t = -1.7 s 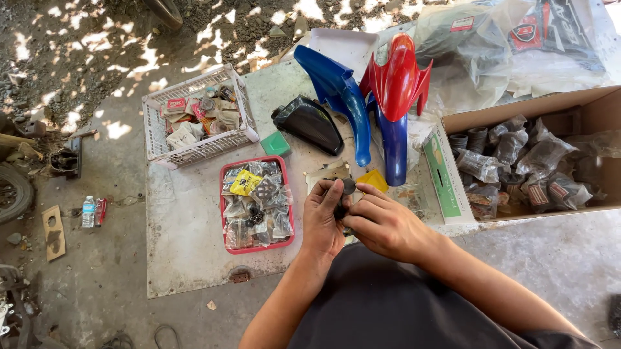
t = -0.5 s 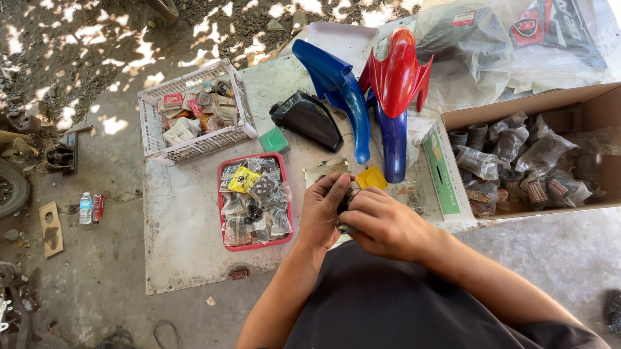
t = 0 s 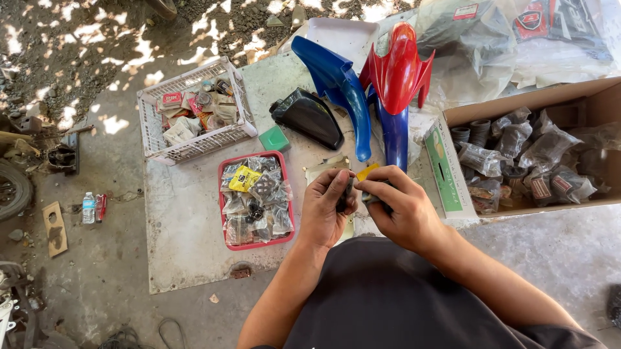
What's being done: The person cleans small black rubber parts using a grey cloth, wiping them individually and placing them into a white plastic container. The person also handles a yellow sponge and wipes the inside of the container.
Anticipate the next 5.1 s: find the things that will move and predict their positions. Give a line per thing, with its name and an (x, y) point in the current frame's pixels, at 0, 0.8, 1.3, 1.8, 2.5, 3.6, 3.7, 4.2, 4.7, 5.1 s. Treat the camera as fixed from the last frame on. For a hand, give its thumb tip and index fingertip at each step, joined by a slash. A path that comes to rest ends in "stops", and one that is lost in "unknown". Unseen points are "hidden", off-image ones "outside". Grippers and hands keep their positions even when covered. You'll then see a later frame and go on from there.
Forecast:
grey cloth: (376, 201) (376, 196) (364, 236) (360, 237) (380, 220) (378, 225) (378, 222) (370, 231) (376, 231) (368, 221)
small black rubber parts: (345, 192) (347, 194) (348, 198) (347, 199) (348, 194) (350, 200) (349, 200) (330, 192) (336, 195) (347, 193)
left hand: (342, 173)/(351, 175) (343, 172)/(352, 178) (344, 174)/(352, 177) (358, 180)/(361, 187) (346, 174)/(355, 182) (345, 173)/(356, 184) (344, 175)/(353, 185) (346, 178)/(350, 180) (358, 186)/(359, 185) (334, 172)/(352, 183)
right hand: (367, 192)/(357, 186) (360, 191)/(359, 185) (350, 233)/(345, 225) (347, 231)/(344, 226) (359, 197)/(362, 189) (360, 198)/(361, 191) (356, 202)/(359, 186) (351, 201)/(351, 191) (355, 202)/(354, 202) (359, 198)/(361, 198)

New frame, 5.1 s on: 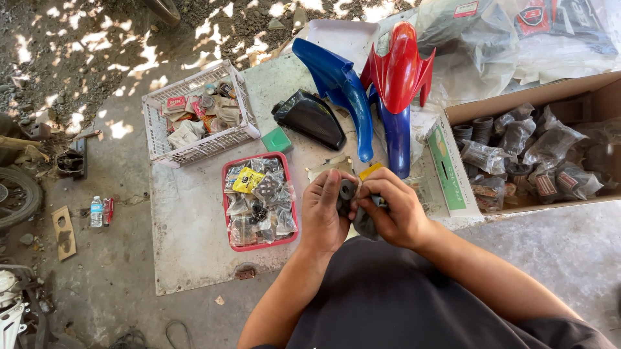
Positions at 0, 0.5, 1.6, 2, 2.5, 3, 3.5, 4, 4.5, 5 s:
grey cloth: (367, 219) (363, 204) (347, 222) (357, 190) (437, 200) (420, 224) (426, 210) (387, 172) (356, 196) (373, 176)
small black rubber parts: (345, 192) hidden hidden hidden (405, 166) (412, 208) (398, 200) (385, 197) (369, 193) (345, 188)
left hand: (333, 171)/(350, 182) (342, 169)/(351, 176) (344, 190)/(355, 192) (360, 188)/(364, 200) (408, 162)/(402, 169) (413, 204)/(413, 209) (400, 190)/(401, 192) (372, 175)/(379, 169) (355, 182)/(362, 177) (362, 185)/(364, 178)
right hand: (358, 197)/(359, 197) (369, 193)/(374, 154) (344, 192)/(333, 193) (365, 172)/(356, 149) (430, 167)/(429, 174) (417, 205)/(415, 207) (428, 197)/(433, 197) (398, 160)/(396, 142) (360, 184)/(353, 180) (384, 159)/(377, 172)

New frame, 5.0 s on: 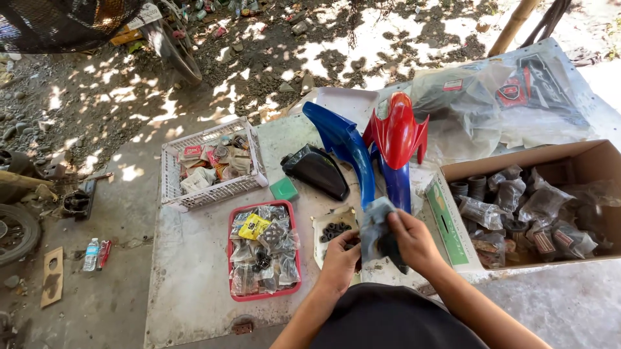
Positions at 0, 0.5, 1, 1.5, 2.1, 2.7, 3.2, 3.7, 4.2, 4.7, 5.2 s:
grey cloth: (379, 233) (352, 229) (365, 229) (361, 227) (359, 226) (373, 223) (375, 231) (362, 225) (302, 234) (252, 253) (233, 251)
small black rubber parts: (352, 243) (349, 245) (355, 247) (348, 242) (356, 242) (351, 242) (346, 242) (342, 243) (277, 253) (239, 278) (216, 281)
left hand: (369, 242)/(371, 234) (373, 243)/(373, 231) (380, 246)/(377, 238) (372, 234)/(368, 234) (370, 233)/(362, 238) (362, 233)/(359, 236) (373, 238)/(374, 232) (358, 232)/(362, 233) (288, 235)/(287, 230) (246, 257)/(246, 254) (217, 262)/(216, 260)
right hand: (390, 217)/(383, 228) (360, 244)/(351, 228) (372, 224)/(373, 218) (366, 230)/(360, 214) (365, 229)/(357, 219) (381, 220)/(369, 218) (377, 221)/(369, 229) (364, 226)/(357, 209) (301, 233)/(294, 222) (249, 252)/(235, 241) (225, 252)/(215, 246)

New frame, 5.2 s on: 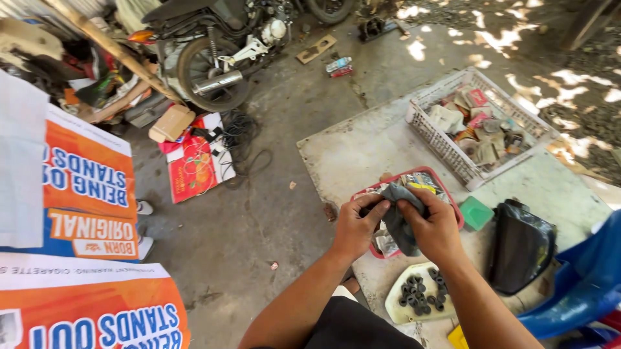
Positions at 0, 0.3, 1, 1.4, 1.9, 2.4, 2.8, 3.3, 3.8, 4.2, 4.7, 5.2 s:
grey cloth: (401, 213) (404, 193) (413, 188) (419, 203) (417, 205) (417, 208) (416, 210) (424, 226) (435, 263) (436, 265) (433, 276) (427, 284)
small black rubber parts: (369, 208) (374, 198) (390, 193) (402, 201) (396, 198) (393, 199) (393, 204) (398, 215) (409, 246) (407, 249) (407, 259) (400, 263)
left hand: (388, 204)/(389, 201) (394, 192)/(395, 190) (408, 190)/(410, 187) (421, 202)/(419, 199) (415, 197)/(413, 197) (413, 201)/(410, 199) (408, 208)/(411, 204) (414, 221)/(417, 216) (425, 254)/(427, 251) (425, 259)/(425, 258) (424, 268)/(421, 270) (423, 270)/(415, 277)
right hand: (397, 206)/(399, 192) (398, 185)/(398, 183) (422, 174)/(417, 171) (432, 180)/(425, 195) (431, 177)/(420, 191) (429, 183)/(419, 191) (424, 197)/(419, 192) (428, 216)/(427, 205) (447, 241)/(438, 236) (445, 251)/(437, 240) (445, 258)/(437, 250) (442, 259)/(431, 256)

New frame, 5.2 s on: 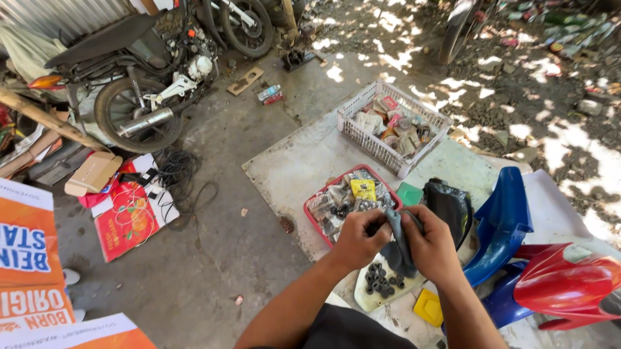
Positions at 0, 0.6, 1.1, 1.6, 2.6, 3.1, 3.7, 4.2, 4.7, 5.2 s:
grey cloth: (398, 242) (404, 177) (473, 207) outside outside outside outside outside outside outside
small black rubber parts: (374, 227) (385, 164) (458, 184) (579, 340) outside outside outside outside outside outside
left hand: (392, 227)/(387, 235) (399, 162)/(404, 163) (475, 186)/(478, 194) outside outside outside outside outside outside outside
right hand: (405, 219)/(396, 219) (417, 149)/(410, 150) (505, 172)/(490, 182) outside outside outside outside outside outside outside

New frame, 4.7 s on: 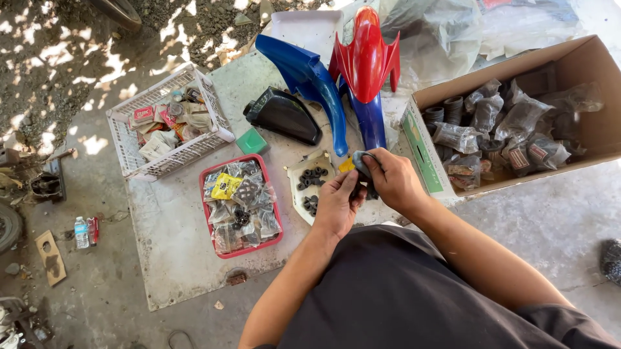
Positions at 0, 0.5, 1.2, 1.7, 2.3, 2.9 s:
grey cloth: (363, 169) (373, 158) (358, 166) (369, 163) (365, 162) (359, 188)
small black rubber parts: (356, 188) (359, 182) (337, 181) (346, 185) (342, 193) (335, 178)
left hand: (354, 172)/(362, 174) (353, 171)/(365, 170) (349, 167)/(356, 168) (359, 174)/(358, 165) (346, 179)/(347, 173) (327, 179)/(329, 166)
right hand: (367, 157)/(362, 161) (371, 143)/(370, 148) (350, 165)/(348, 152) (361, 168)/(358, 158) (369, 159)/(370, 154) (356, 187)/(340, 174)

